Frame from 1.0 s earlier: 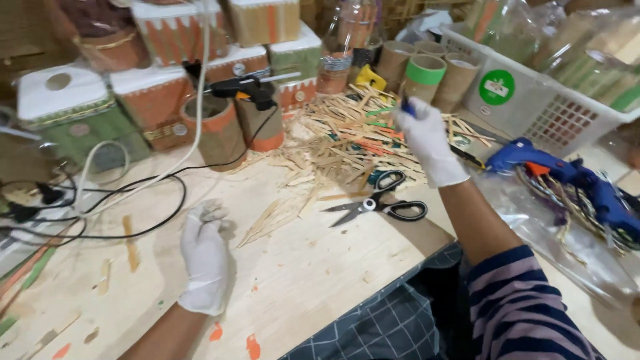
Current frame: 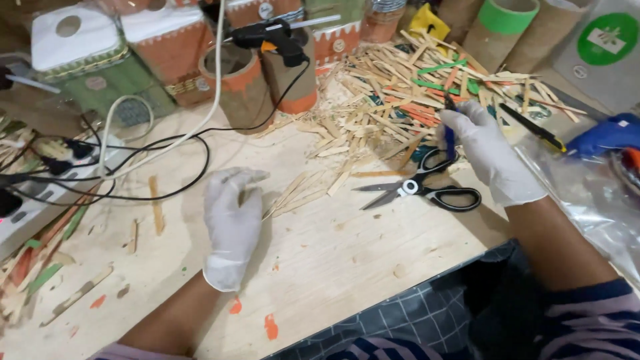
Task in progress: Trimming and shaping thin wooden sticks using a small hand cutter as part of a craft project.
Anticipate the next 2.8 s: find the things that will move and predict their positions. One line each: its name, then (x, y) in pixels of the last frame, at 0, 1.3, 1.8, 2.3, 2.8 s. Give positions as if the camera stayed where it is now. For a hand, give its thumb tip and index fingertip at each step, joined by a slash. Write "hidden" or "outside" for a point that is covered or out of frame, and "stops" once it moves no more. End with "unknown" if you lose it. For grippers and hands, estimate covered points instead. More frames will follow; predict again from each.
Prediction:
blue-handled hand cutter: (449, 128) (346, 151) (342, 153) (350, 150) (323, 175)
thin flat wooden stick: hidden (305, 168) (316, 179) (317, 176) (280, 153)
left hand: (262, 190)/(258, 174) (293, 199)/(283, 191) (309, 212)/(298, 206) (302, 205)/(299, 198) (284, 191)/(281, 186)
right hand: (439, 114)/(442, 110) (333, 158)/(334, 141) (319, 165)/(325, 166) (329, 157)/(331, 164) (322, 175)/(310, 179)

